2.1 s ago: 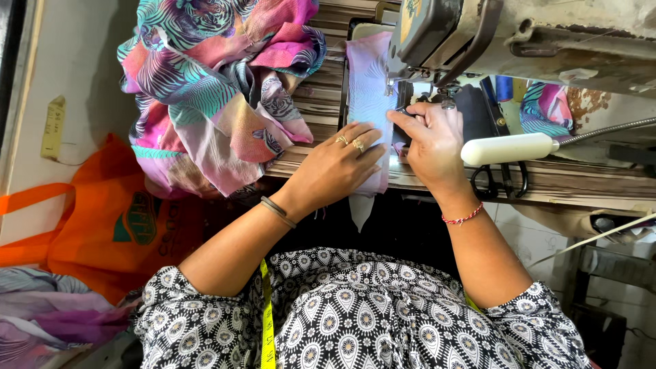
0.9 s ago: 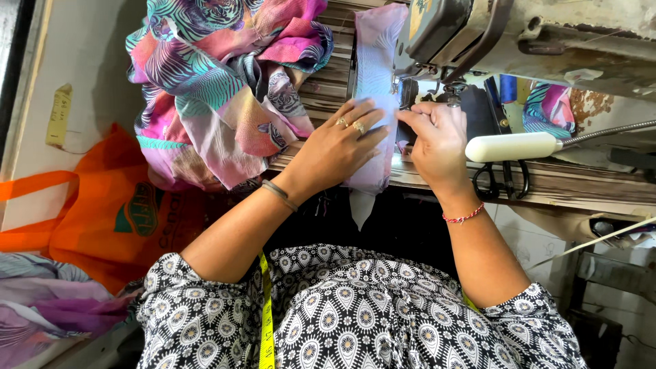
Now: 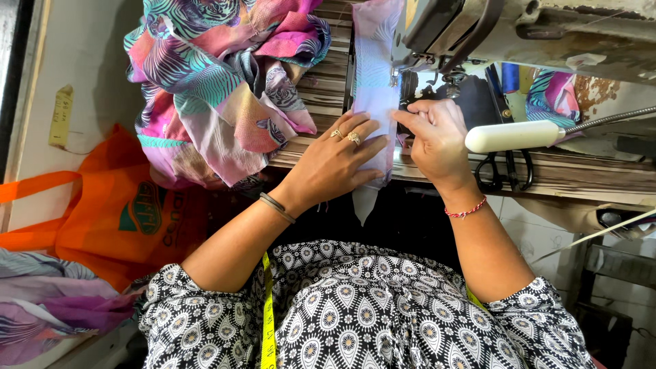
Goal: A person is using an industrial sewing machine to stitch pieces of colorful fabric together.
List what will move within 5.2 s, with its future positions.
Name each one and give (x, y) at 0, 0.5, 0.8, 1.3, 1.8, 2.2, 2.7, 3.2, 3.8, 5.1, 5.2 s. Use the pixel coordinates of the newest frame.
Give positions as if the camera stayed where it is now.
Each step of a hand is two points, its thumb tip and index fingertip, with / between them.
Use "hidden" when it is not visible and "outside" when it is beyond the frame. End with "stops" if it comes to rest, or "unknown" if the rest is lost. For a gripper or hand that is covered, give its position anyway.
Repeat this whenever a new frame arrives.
lilac patterned fabric strip: (375, 100) (375, 93) (375, 89) (375, 85) (376, 93) (376, 91) (376, 85) (377, 79) (376, 89) (374, 80) (374, 88)
left hand: (386, 170)/(387, 136) (387, 171)/(390, 135) (387, 162)/(390, 127) (388, 151)/(390, 117) (388, 165)/(388, 135) (387, 167)/(387, 133) (386, 156)/(389, 123) (388, 141)/(391, 110) (390, 162)/(391, 133) (386, 142)/(392, 120) (388, 156)/(389, 136)

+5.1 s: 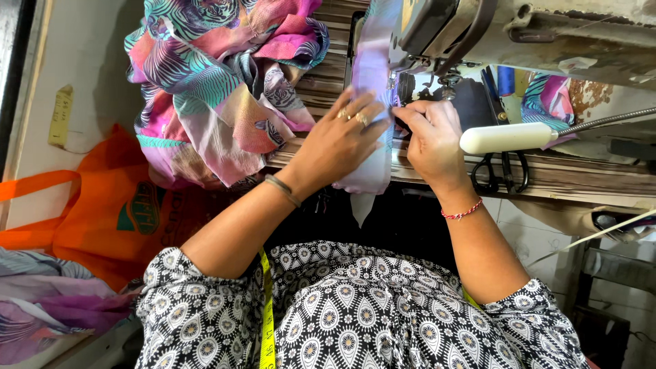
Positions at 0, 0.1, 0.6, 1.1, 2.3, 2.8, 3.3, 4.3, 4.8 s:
lilac patterned fabric strip: (371, 82) (371, 89) (371, 88) (373, 79) (375, 79) (371, 90) (343, 47) (327, 87) (325, 87)
black scissors: (499, 129) (499, 129) (499, 129) (499, 129) (499, 129) (499, 129) (499, 129) (477, 156) (458, 194)
left hand: (383, 143)/(389, 121) (385, 158)/(386, 138) (383, 152)/(386, 129) (383, 139)/(387, 114) (375, 118)/(378, 102) (381, 42)/(368, 42) (348, 79)/(318, 19) (353, 157)/(345, 106) (354, 159)/(346, 109)
right hand: (417, 111)/(396, 112) (415, 111)/(393, 114) (417, 111)/(395, 114) (416, 111)/(398, 114) (508, 153)/(483, 149) unknown

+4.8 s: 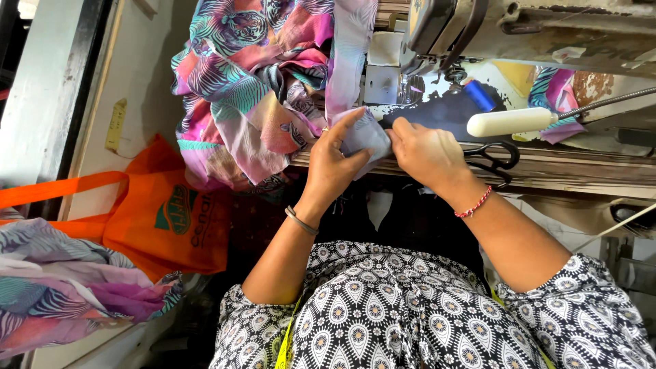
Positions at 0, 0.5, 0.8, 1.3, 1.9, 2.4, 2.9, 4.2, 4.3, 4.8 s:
lilac patterned fabric strip: (344, 87) (348, 150) (358, 142) (377, 140) (382, 150) (388, 157) (399, 175) (385, 170) (383, 170) (377, 172)
black scissors: (466, 151) (505, 130) stops
blue thread spool: (479, 95) (491, 89) (497, 81) (476, 95) stops
left hand: (372, 151)/(363, 107) (344, 227)/(349, 183) (374, 226)/(378, 191) (399, 210)/(390, 158) (350, 109)/(323, 66) (382, 159)/(347, 91) (384, 179)/(366, 125) (392, 153)/(387, 131) (398, 159)/(386, 137) (384, 163)/(379, 154)
right hand: (389, 134)/(407, 135) (480, 98)/(502, 98) (482, 91)/(503, 82) (450, 146)/(440, 123) (423, 225)/(416, 214) (414, 214)/(400, 182) (418, 170)/(431, 149) (406, 182)/(401, 181) (402, 183)/(395, 181) (369, 199)/(381, 184)

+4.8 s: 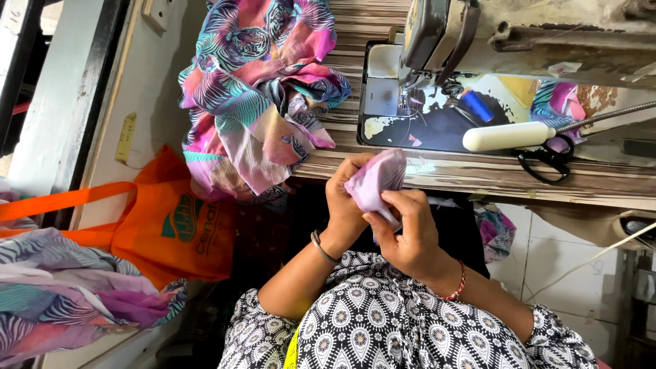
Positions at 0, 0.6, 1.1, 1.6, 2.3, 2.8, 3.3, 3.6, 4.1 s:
lilac patterned fabric strip: (377, 184) (396, 209) (386, 189) (386, 185) (382, 189) (384, 188) (384, 192) (389, 201) (386, 203)
left hand: (385, 175)/(380, 166) (376, 186)/(392, 192) (387, 186)/(388, 194) (394, 196)/(393, 193) (368, 172)/(376, 171) (397, 199)/(392, 193) (381, 193)/(377, 162) (381, 195)/(377, 190) (368, 196)/(382, 188)
right hand: (370, 211)/(381, 196) (415, 177)/(405, 188) (397, 194)/(405, 178) (398, 191)/(396, 175) (420, 187)/(415, 187) (399, 187)/(401, 184) (444, 189)/(437, 190) (472, 192)/(465, 195) (447, 190)/(443, 170)

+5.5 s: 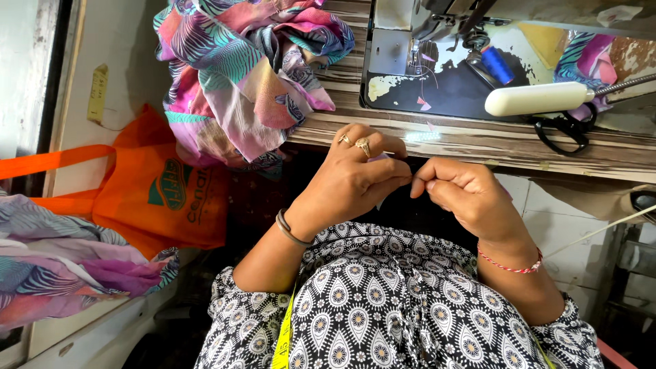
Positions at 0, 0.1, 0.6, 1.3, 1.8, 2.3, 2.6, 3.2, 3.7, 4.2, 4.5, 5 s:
lilac patterned fabric strip: (380, 159) (379, 162) (370, 182) (332, 165) (408, 187) (382, 181) (371, 192) (373, 192) (370, 199) (370, 193) stops
left hand: (410, 177)/(408, 172) (414, 179)/(409, 179) (373, 156)/(374, 149) (123, 163)/(142, 164) (386, 177)/(402, 125) (384, 157)/(376, 128) (384, 151)/(365, 114) (388, 155)/(389, 140) (383, 170)/(390, 156) (380, 150)/(379, 147) (375, 140)/(376, 135) (375, 141)/(378, 134)
right hand: (429, 190)/(415, 196) (429, 190)/(416, 197) (374, 178)/(372, 175) (460, 150)/(453, 144) (426, 160)/(447, 134) (401, 169)/(405, 170) (396, 169)/(393, 170) (400, 180)/(398, 164) (479, 126)/(474, 133) (401, 195)/(427, 157) (371, 185)/(380, 184) (373, 187)/(376, 186)

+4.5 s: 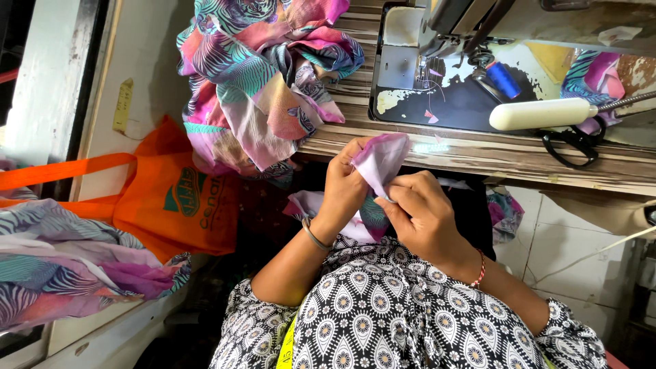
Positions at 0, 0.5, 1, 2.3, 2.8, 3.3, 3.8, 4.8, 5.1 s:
lilac patterned fabric strip: (374, 200) (374, 200) (375, 197) (369, 192) (375, 189) (384, 179) (375, 178) (383, 192) (384, 193)
black scissors: (532, 120) (532, 120) (532, 120) (526, 122) (501, 156) (450, 179) (435, 175) (428, 206) (423, 198)
blue thread spool: (502, 80) (502, 80) (502, 80) (502, 80) (446, 114) (418, 148) (441, 135) (546, 73) (546, 73)
left hand: (381, 152)/(383, 147) (382, 153)/(385, 146) (381, 153)/(382, 141) (371, 159)/(369, 136) (376, 157)/(374, 132) (379, 132)/(386, 121) (368, 138)/(379, 130) (386, 159)/(388, 145) (387, 159)/(389, 146)
right hand: (377, 195)/(386, 194) (379, 197)/(382, 196) (401, 195)/(400, 176) (499, 101)/(517, 75) (481, 126)/(469, 136) (409, 152)/(424, 143) (390, 161)/(404, 155) (412, 172)/(413, 177) (408, 158)/(407, 173)

